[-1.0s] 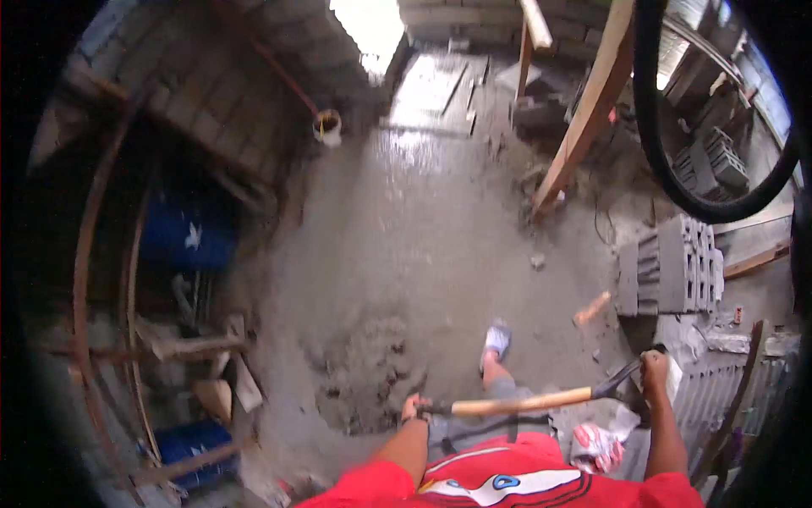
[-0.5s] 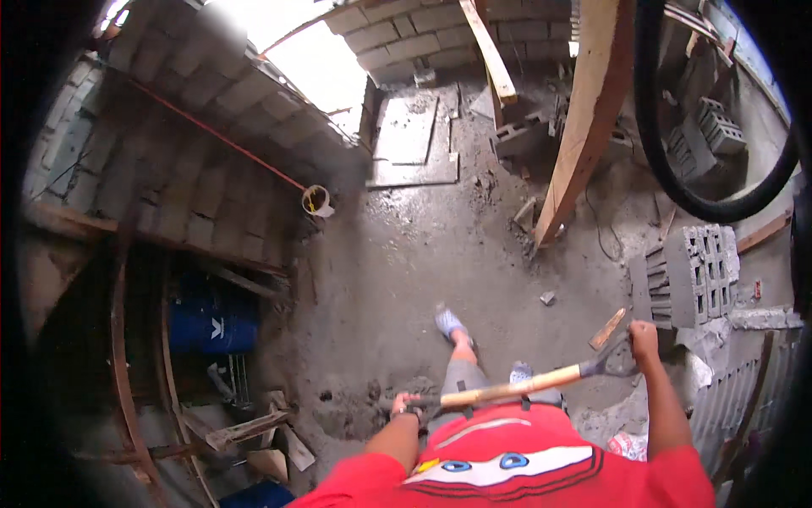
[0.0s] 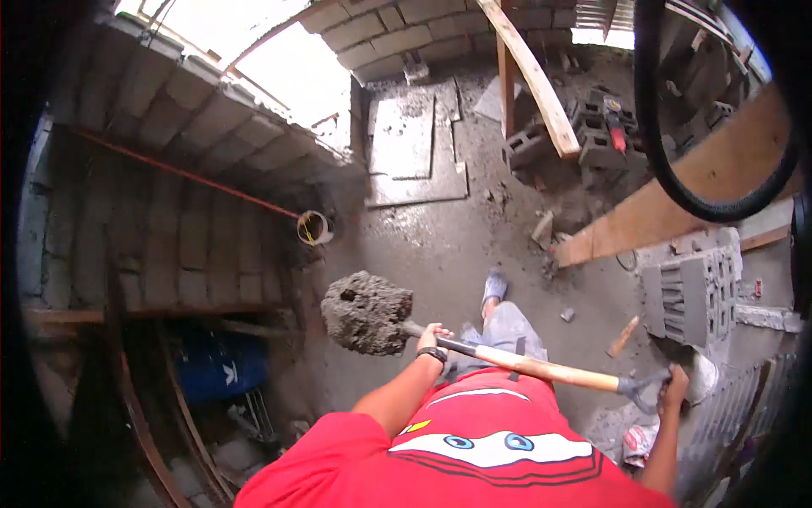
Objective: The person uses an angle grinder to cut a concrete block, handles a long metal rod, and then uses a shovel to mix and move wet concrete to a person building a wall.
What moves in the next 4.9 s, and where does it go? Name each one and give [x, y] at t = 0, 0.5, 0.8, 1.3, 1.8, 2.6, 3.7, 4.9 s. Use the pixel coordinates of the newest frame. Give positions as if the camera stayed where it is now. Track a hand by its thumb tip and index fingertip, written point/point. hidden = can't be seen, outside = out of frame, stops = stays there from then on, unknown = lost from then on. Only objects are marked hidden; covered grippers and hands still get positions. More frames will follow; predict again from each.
wooden-handled shovel: [492, 356] [482, 269] [430, 177] [330, 4] outside [391, 295] [433, 431] [440, 390]
left hand: [440, 323]/[437, 329] [450, 220]/[450, 223] [413, 132]/[408, 134] outside outside [381, 164]/[383, 181] [446, 460]/[447, 457] [439, 423]/[445, 424]
right hand: [674, 369]/[671, 375] [658, 396]/[647, 400] [622, 358]/[606, 365] [528, 62]/[519, 79] [384, 20]/[402, 27] [414, 408]/[410, 402] [350, 325]/[356, 322] [399, 267]/[406, 269]

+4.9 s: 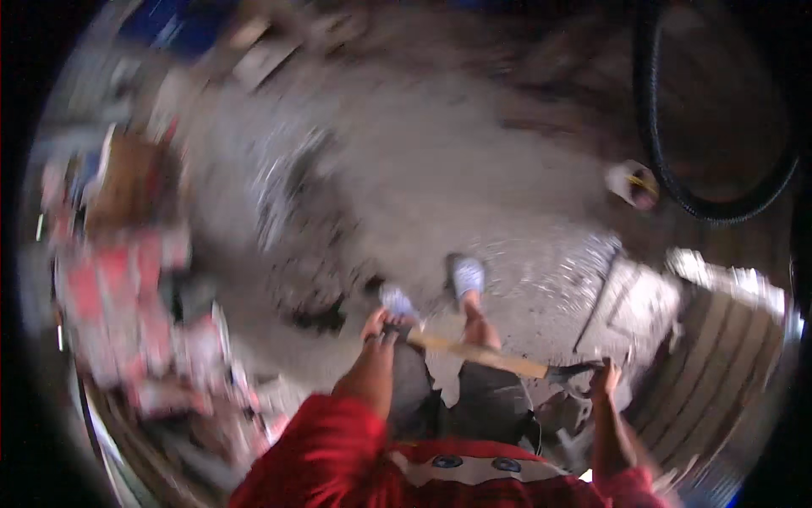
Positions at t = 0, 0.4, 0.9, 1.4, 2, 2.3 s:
wooden-handled shovel: [447, 347] [468, 404] [534, 403] [575, 398] [715, 395] hidden
left hand: [379, 306]/[378, 317] [391, 303]/[388, 315] [538, 284]/[528, 288] [611, 353]/[612, 351] [732, 390]/[734, 388] unknown
right hand: [607, 354]/[603, 363] [589, 456]/[579, 462] [533, 501]/[525, 503] outside outside outside

